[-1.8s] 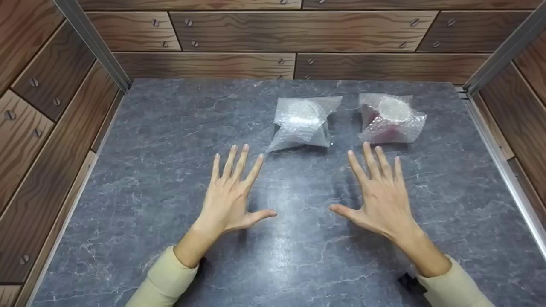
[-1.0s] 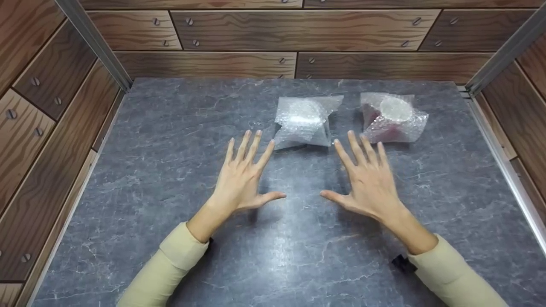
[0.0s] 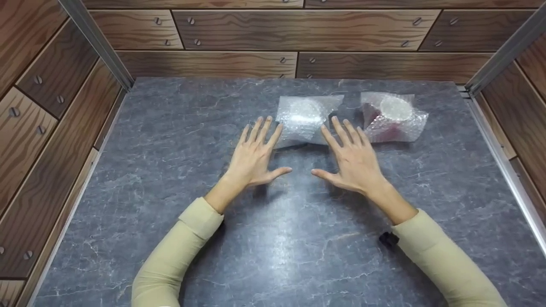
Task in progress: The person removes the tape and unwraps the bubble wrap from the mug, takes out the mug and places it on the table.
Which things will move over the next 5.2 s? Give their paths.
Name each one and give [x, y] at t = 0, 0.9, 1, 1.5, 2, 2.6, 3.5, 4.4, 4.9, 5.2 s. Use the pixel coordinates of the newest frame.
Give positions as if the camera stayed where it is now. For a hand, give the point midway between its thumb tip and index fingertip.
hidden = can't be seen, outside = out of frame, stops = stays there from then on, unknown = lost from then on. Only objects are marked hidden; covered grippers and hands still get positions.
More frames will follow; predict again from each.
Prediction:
clear bubble wrap sheet: [305, 121] [305, 121] [305, 121] [305, 121] [303, 121] [303, 122] [303, 124] [303, 131] [302, 134] [302, 136]
pale mug with white base: [305, 117] [305, 117] [305, 117] [305, 117] [302, 117] [302, 118] [302, 121] [302, 127] [301, 130] [301, 132]
right hand: [324, 153] [319, 136] [320, 134] [317, 132] [317, 130] [318, 130] [319, 133] [319, 140] [319, 143] [319, 146]

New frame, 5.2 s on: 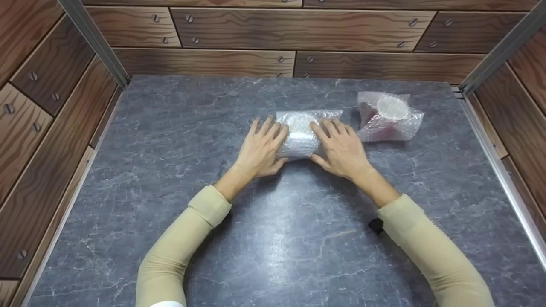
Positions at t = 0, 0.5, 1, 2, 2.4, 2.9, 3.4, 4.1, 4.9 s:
clear bubble wrap sheet: [300, 135] [300, 139] [300, 144] [300, 152] [300, 154] stops
pale mug with white base: [299, 130] [299, 135] [298, 140] [299, 148] [299, 150] stops
left hand: [294, 148] [294, 153] [293, 158] [293, 168] [294, 171] [295, 169] [299, 166] [300, 167] [301, 173]
right hand: [317, 144] [317, 149] [317, 154] [318, 162] [318, 162] [321, 164] [324, 167] [324, 165] [325, 162]

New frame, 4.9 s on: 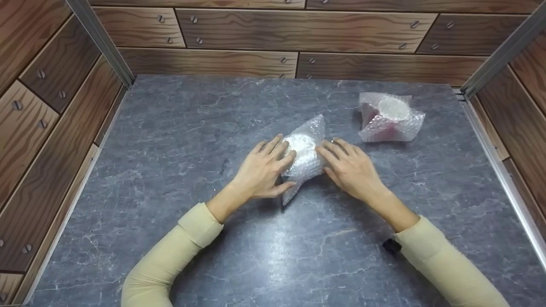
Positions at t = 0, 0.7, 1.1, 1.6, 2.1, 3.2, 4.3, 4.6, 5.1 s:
right hand: [327, 161] [326, 160] [325, 158] [327, 159] [333, 163] [331, 171] [322, 177] stops

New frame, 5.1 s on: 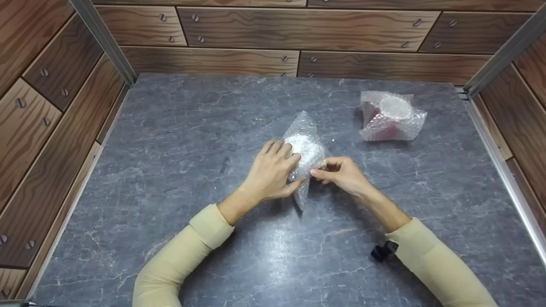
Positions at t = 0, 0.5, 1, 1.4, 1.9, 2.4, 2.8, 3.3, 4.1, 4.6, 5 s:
right hand: [318, 176] [320, 178] [322, 179] [323, 179] [324, 177] [326, 173] [334, 170] [340, 160] [334, 155] stops

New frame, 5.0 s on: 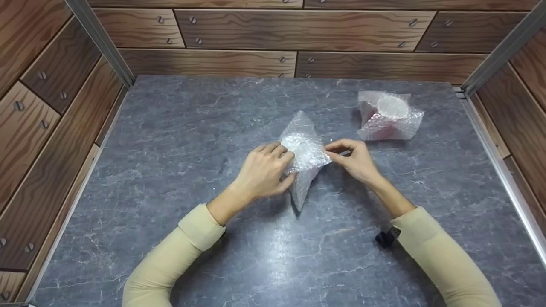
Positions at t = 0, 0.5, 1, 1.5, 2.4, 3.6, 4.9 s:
clear bubble wrap sheet: [303, 158] [303, 157] [303, 156] [302, 156] [300, 155] [294, 155] [290, 150]
left hand: [299, 169] [299, 169] [296, 168] [292, 164] [285, 152] [277, 137] [271, 128]

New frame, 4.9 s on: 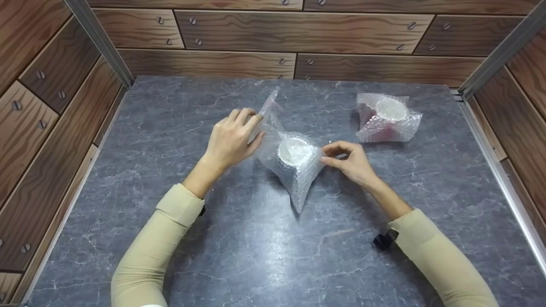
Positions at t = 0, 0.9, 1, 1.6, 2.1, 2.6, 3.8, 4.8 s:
left hand: [270, 129] [266, 126] [265, 126] [263, 125] [263, 126] [263, 126] [289, 154] [292, 161]

